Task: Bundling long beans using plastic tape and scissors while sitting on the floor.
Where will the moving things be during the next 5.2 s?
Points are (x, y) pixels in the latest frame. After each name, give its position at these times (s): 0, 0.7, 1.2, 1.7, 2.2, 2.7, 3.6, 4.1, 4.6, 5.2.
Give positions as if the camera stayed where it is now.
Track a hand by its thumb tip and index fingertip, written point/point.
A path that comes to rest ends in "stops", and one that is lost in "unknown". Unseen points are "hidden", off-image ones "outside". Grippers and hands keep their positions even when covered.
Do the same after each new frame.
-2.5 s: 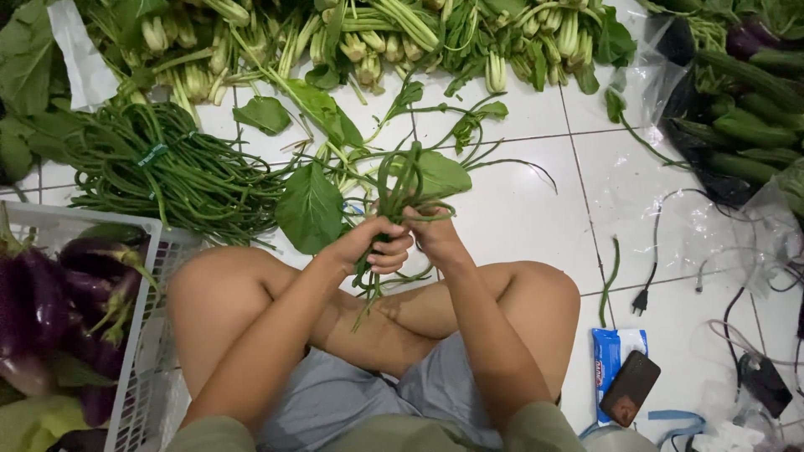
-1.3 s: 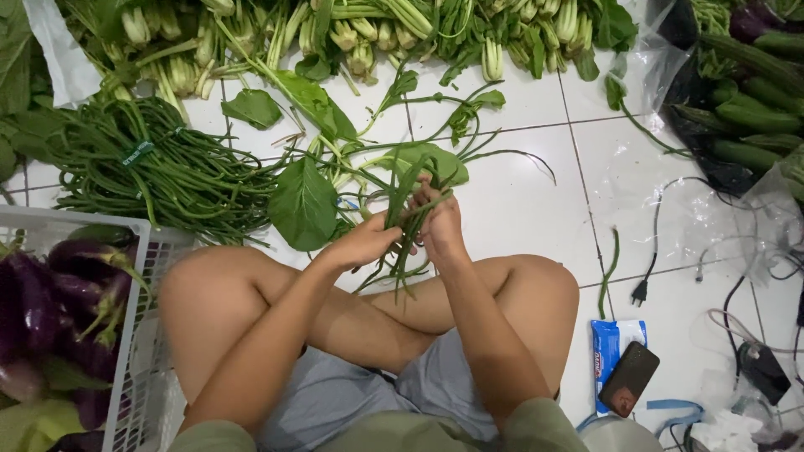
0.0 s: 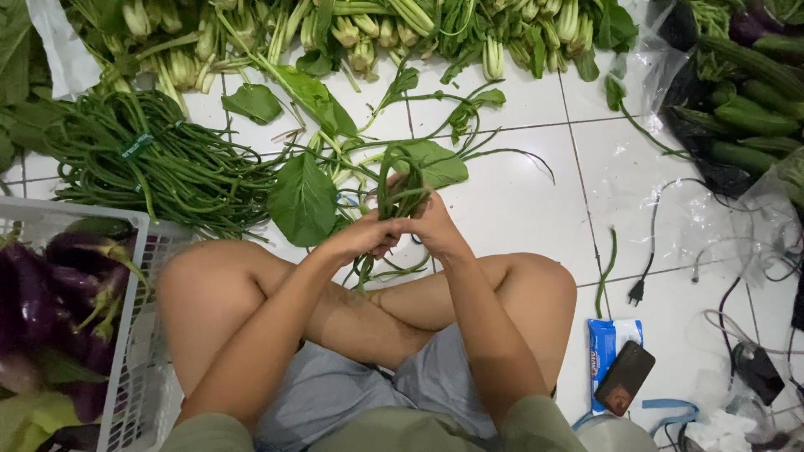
small looped bunch of long beans: (394, 207) (397, 186) (365, 174) (336, 166) (348, 172) (348, 176) (349, 181) (348, 180) (362, 179) (368, 183)
roll of green printed tape: hidden hidden hidden (388, 217) (394, 223) (390, 190) (384, 192) (382, 187) (386, 195) (393, 201)
small narrow green leaf: hidden hidden (370, 222) (370, 222) (377, 199) hidden hidden hidden hidden hidden
left hand: (406, 226)/(393, 232) (389, 213)/(388, 205) (371, 195)/(356, 202) (350, 166)/(338, 193) (366, 174)/(361, 202) (369, 169)/(375, 195) (378, 180)/(379, 184) (373, 178)/(377, 184) (383, 183)/(384, 192) (391, 194)/(384, 207)
right hand: (383, 228)/(390, 186) (382, 190)/(390, 183) (392, 218)/(388, 198) (394, 224)/(394, 220) (406, 218)/(403, 208) (401, 215)/(401, 198) (398, 200)/(391, 209) (386, 214)/(383, 206) (382, 218)/(390, 221) (393, 206)/(396, 225)

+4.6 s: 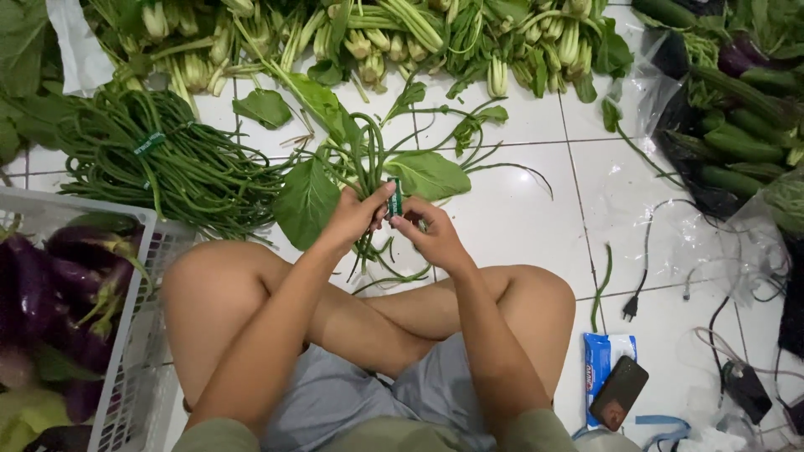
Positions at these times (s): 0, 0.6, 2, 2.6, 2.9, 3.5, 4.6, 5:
left hand: (390, 187)/(390, 196) (397, 197)/(390, 211) (398, 195)/(384, 212) (393, 203)/(380, 220) (386, 190)/(369, 215) (390, 188)/(378, 211) (402, 189)/(390, 212) (399, 189)/(389, 209)
right hand: (389, 221)/(396, 224) (400, 209)/(402, 228) (400, 210)/(405, 228) (401, 206)/(419, 194) (401, 222)/(400, 224) (396, 207)/(393, 209) (394, 212)/(393, 219) (396, 213)/(392, 217)

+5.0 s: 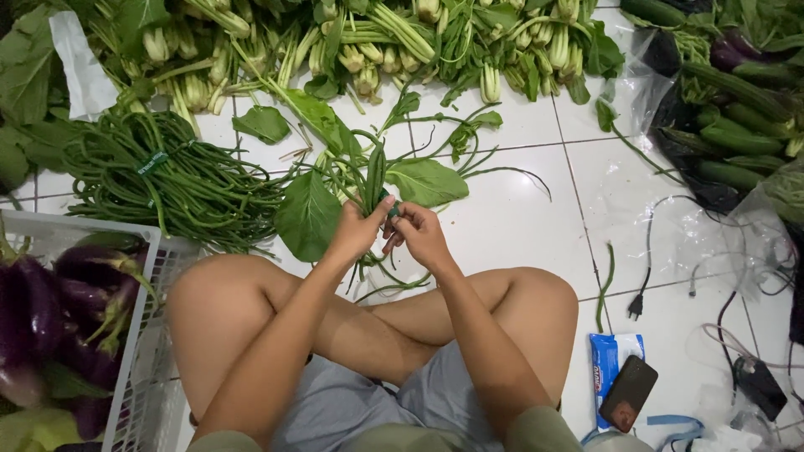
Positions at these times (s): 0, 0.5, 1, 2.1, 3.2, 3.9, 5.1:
small looped bunch of long beans: (371, 198) (370, 198) (372, 198) (349, 193) (354, 202) (355, 200) (347, 198)
roll of green printed tape: (392, 211) (392, 210) (393, 210) (375, 193) (377, 198) (379, 198) (374, 191)
left hand: (393, 197)/(385, 218) (388, 200)/(379, 220) (389, 199)/(380, 218) (376, 188)/(365, 216) (386, 200)/(371, 222) (386, 206)/(371, 218) (380, 193)/(367, 215)
right hand: (392, 221)/(388, 225) (390, 221)/(388, 225) (390, 219)/(387, 222) (395, 209)/(396, 204) (394, 212)/(392, 212) (394, 213)/(393, 214) (394, 203)/(393, 196)

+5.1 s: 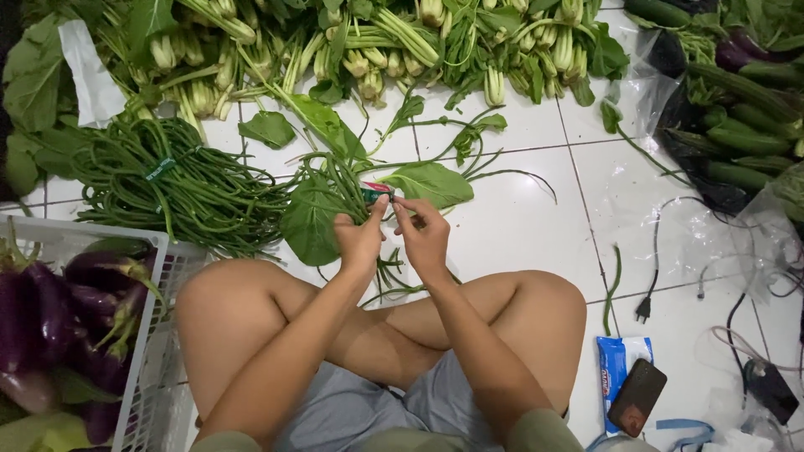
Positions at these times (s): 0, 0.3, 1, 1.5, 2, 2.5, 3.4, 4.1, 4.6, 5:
roll of green printed tape: (377, 193) (378, 196) (381, 200) (382, 200) (376, 195) (380, 197) (385, 199) (384, 200) (380, 188) (396, 203)
left hand: (383, 196)/(370, 217) (387, 199)/(370, 222) (388, 201)/(374, 224) (391, 204)/(378, 225) (381, 192)/(368, 218) (388, 199)/(373, 223) (392, 199)/(377, 224) (389, 201)/(375, 222) (364, 176)/(369, 208) (373, 194)/(371, 219)
right hand: (397, 206)/(395, 198) (395, 208)/(397, 203) (396, 212)/(401, 211) (401, 209)/(401, 209) (404, 202)/(405, 196) (397, 209)/(398, 207) (404, 207)/(404, 208) (400, 208)/(401, 207) (440, 193)/(438, 194) (438, 202)/(438, 203)

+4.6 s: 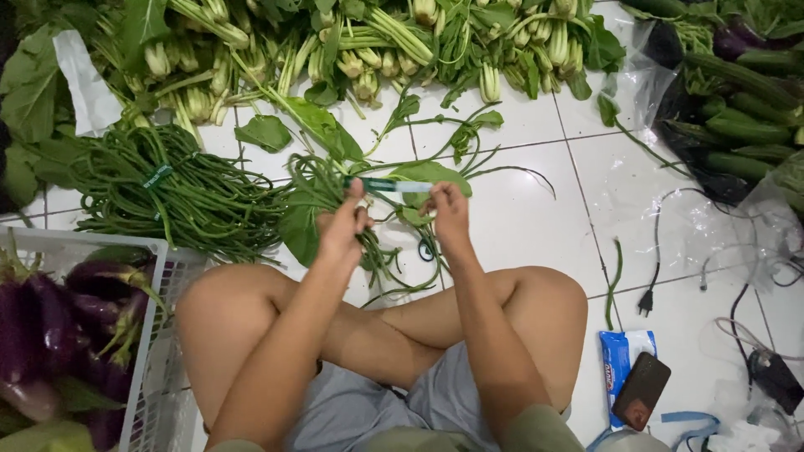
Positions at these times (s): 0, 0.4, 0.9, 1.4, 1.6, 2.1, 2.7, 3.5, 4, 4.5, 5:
small looped bunch of long beans: (339, 207) (341, 192) (371, 201) (376, 197) (381, 198) (384, 197) (383, 195) (390, 262) (364, 248) (364, 225) (349, 193)
roll of green printed tape: (374, 186) (390, 200) (381, 234) (383, 221) (385, 222) (389, 225) (393, 228) (401, 224) (388, 208) (383, 213) (391, 199)
left hand: (357, 175)/(364, 207) (368, 192)/(366, 218) (372, 234)/(357, 208) (372, 223)/(365, 209) (382, 224)/(373, 214) (385, 209)/(372, 218) (377, 195)/(368, 223) (406, 265)/(389, 280) (377, 245)/(359, 265) (379, 217)/(375, 236) (357, 185)/(359, 190)
right hand: (435, 189)/(432, 191) (432, 198)/(432, 200) (390, 220)/(393, 223) (387, 211)/(387, 214) (387, 210)/(388, 210) (396, 202)/(384, 204) (400, 219)/(397, 219) (401, 202)/(381, 208) (390, 205)/(370, 195) (391, 210)/(374, 215) (406, 198)/(404, 227)

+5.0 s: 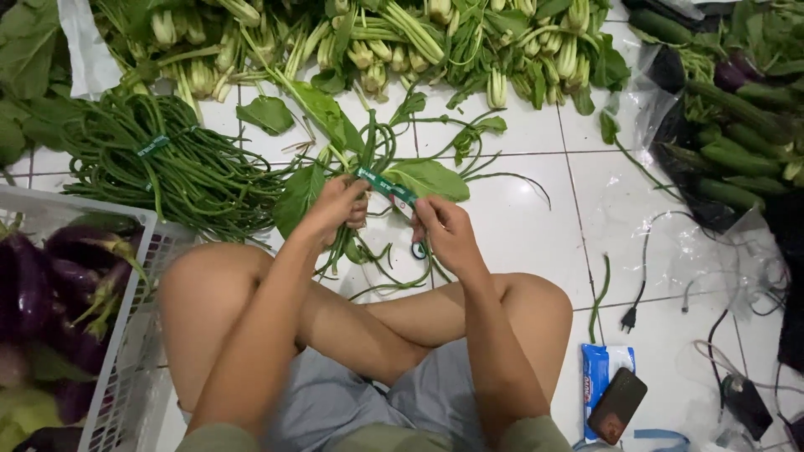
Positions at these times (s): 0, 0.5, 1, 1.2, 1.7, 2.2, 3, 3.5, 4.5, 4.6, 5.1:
small looped bunch of long beans: (357, 188) (374, 184) (367, 183) (367, 183) (354, 181) (350, 180) (344, 173) (344, 173) (358, 179) (359, 179) (344, 172)
roll of green printed tape: (402, 198) (400, 199) (388, 207) (387, 205) (381, 199) (377, 193) (379, 179) (382, 177) (399, 186) (399, 185) (389, 187)
scissors with dark handles: (420, 246) (420, 246) (420, 246) (420, 246) (428, 243) (457, 238) (490, 199) (397, 234) (391, 227) (392, 227) (398, 232)
small narrow green leaf: hidden hidden (414, 215) (414, 215) (414, 215) (431, 222) (548, 168) (556, 180) stops
left hand: (365, 180)/(367, 186) (365, 173)/(374, 189) (378, 178)/(365, 191) (376, 178)/(364, 193) (362, 171)/(354, 190) (350, 170)/(351, 191) (342, 161)/(341, 171) (341, 165)/(342, 175) (357, 168)/(348, 178) (357, 168)/(346, 178) (338, 162)/(334, 171)
right hand: (417, 199)/(412, 228) (413, 199)/(405, 193) (442, 241)/(440, 241) (438, 243)/(439, 245) (430, 246)/(439, 244) (462, 246)/(474, 250) (513, 190)/(486, 203) (401, 227)/(392, 256) (393, 222)/(379, 254) (395, 222)/(380, 253) (386, 231)/(388, 255)

